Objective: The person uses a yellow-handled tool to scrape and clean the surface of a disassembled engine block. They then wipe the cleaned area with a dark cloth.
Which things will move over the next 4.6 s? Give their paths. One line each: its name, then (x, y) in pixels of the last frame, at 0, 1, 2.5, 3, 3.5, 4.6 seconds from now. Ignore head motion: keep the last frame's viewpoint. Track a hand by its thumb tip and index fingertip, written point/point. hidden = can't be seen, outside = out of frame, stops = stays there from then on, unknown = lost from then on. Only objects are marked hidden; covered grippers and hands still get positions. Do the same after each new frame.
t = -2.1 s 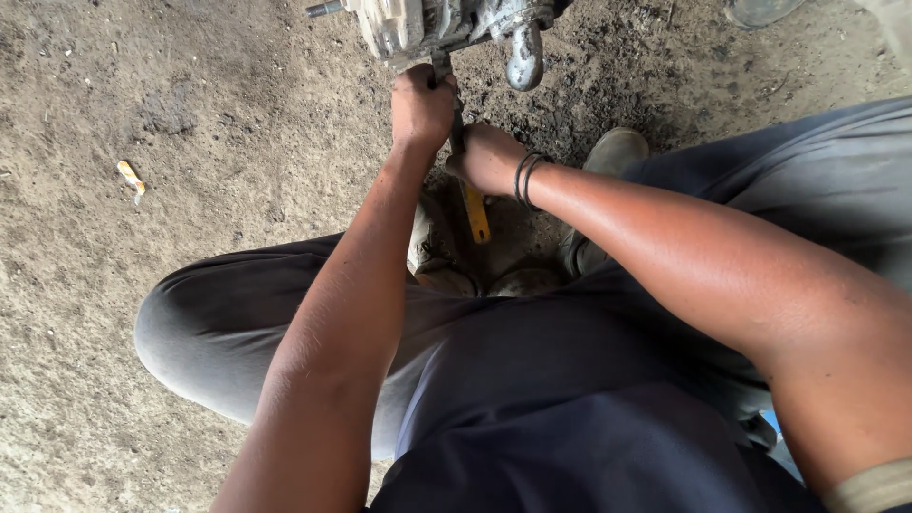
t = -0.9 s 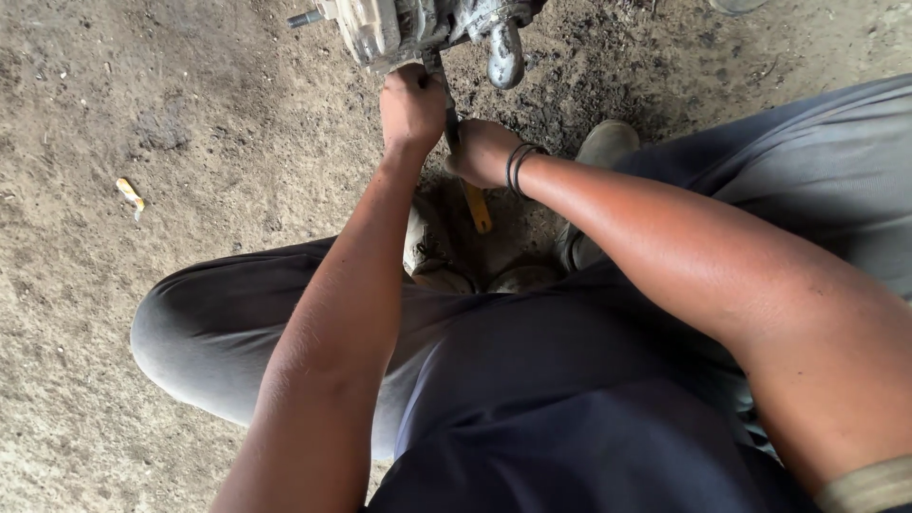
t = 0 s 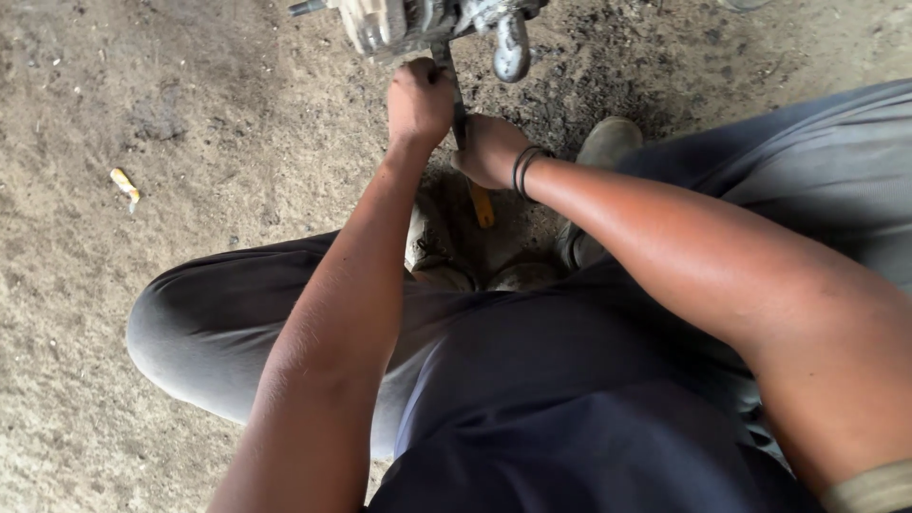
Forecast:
yellow-handled scraper blade: (462, 135) (454, 128) (433, 119) (380, 78) (313, 80) (448, 112)
left hand: (442, 69)/(441, 77) (436, 78)/(444, 79) (411, 47)/(421, 53) outside/(341, 10) outside outside
right hand: (460, 155)/(468, 139) (455, 139)/(463, 121) (439, 140)/(440, 122) (407, 116)/(411, 92) (347, 126)/(346, 114) (425, 89)/(431, 102)

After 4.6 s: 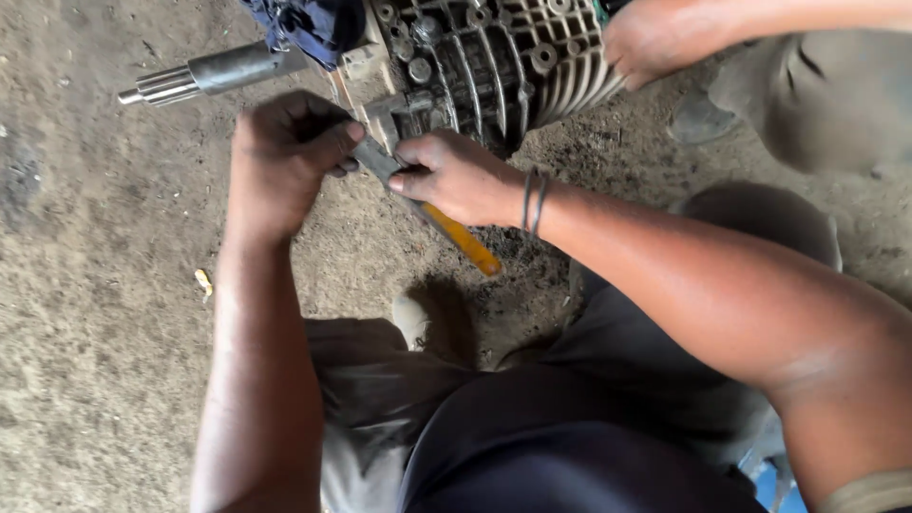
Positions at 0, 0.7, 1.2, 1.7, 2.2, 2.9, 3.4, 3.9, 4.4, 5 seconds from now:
yellow-handled scraper blade: (413, 198) (455, 181) (430, 168) (453, 159) (412, 140) (408, 140) (424, 126) (421, 148) (425, 151) (454, 136)
dark blue cloth: (309, 24) (309, 24) (238, 9) outside (395, 56) (392, 64) outside (423, 51) (412, 19) (409, 53)
left hand: (358, 130)/(351, 132) (344, 77)/(314, 37) (303, 75)/(289, 37) (372, 113)/(335, 60) (340, 122)/(348, 107) (328, 112)/(337, 107) (360, 103)/(359, 71) (359, 114)/(363, 101) (327, 81)/(337, 64) (340, 93)/(347, 101)
right hand: (397, 184)/(405, 192) (434, 157)/(432, 167) (401, 149)/(408, 159) (413, 148)/(408, 145) (407, 145)/(417, 164) (413, 146)/(410, 155) (435, 137)/(431, 145) (427, 150)/(421, 157) (425, 153)/(416, 153) (441, 119)/(438, 127)

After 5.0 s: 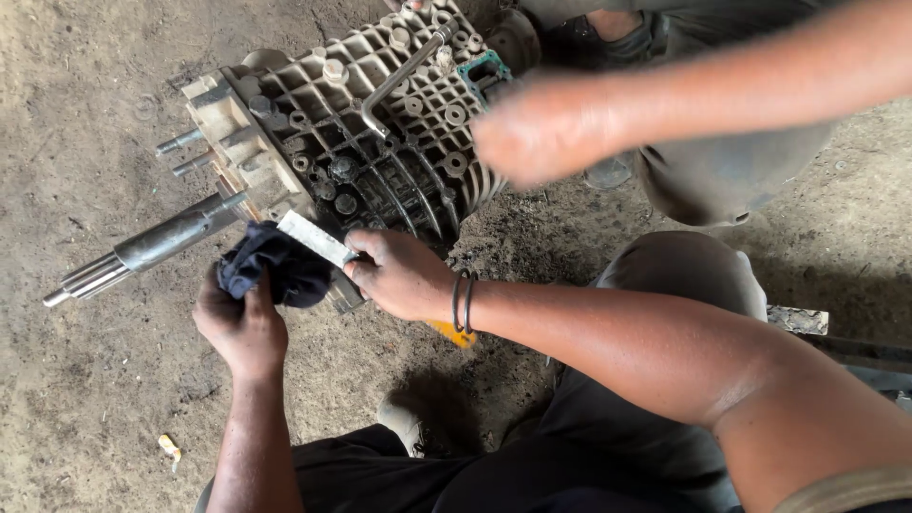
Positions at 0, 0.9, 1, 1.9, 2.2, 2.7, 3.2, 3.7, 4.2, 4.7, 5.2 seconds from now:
yellow-handled scraper blade: (368, 274) (435, 217) (435, 217) (417, 220) (423, 218) (406, 212) (403, 275) (402, 246) (416, 204) (333, 212) (326, 221)
dark blue cloth: (275, 266) (89, 273) (150, 259) (295, 258) (296, 258) (298, 259) (298, 258) (301, 258) (306, 248) (204, 251) (146, 269)
left hand: (250, 267)/(258, 270) (90, 283)/(80, 273) (161, 269)/(158, 259) (268, 260)/(286, 261) (276, 256)/(283, 263) (281, 258)/(286, 261) (280, 253)/(290, 243) (284, 249)/(294, 243) (280, 243)/(287, 235) (176, 250)/(190, 251) (146, 300)/(126, 280)
right hand: (349, 265)/(350, 269) (426, 222)/(393, 210) (424, 220)/(399, 212) (406, 212)/(376, 192) (413, 218)/(393, 210) (389, 207)/(362, 190) (403, 278)/(369, 282) (397, 242)/(359, 231) (403, 201)/(386, 182) (338, 184)/(346, 181) (298, 224)/(289, 181)

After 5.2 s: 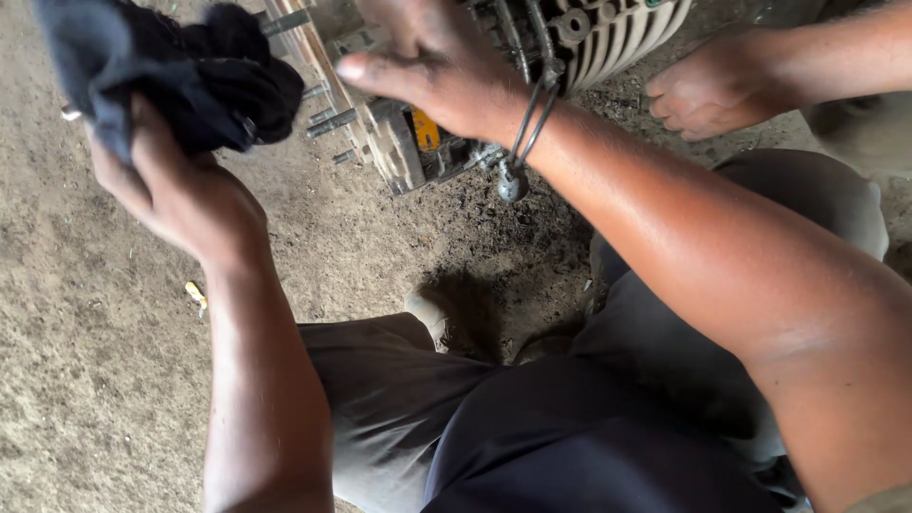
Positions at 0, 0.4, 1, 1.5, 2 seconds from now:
dark blue cloth: (171, 74) (368, 108) (355, 136) (195, 79) (387, 71)
left hand: (168, 117)/(144, 86) (397, 146)/(372, 87) (345, 125)/(342, 126) (187, 97)/(152, 81) (319, 96)/(292, 72)
right hand: (359, 67)/(354, 8) (384, 65)/(358, 69) (363, 150)/(339, 129) (359, 285)/(353, 260) (415, 296)/(427, 278)

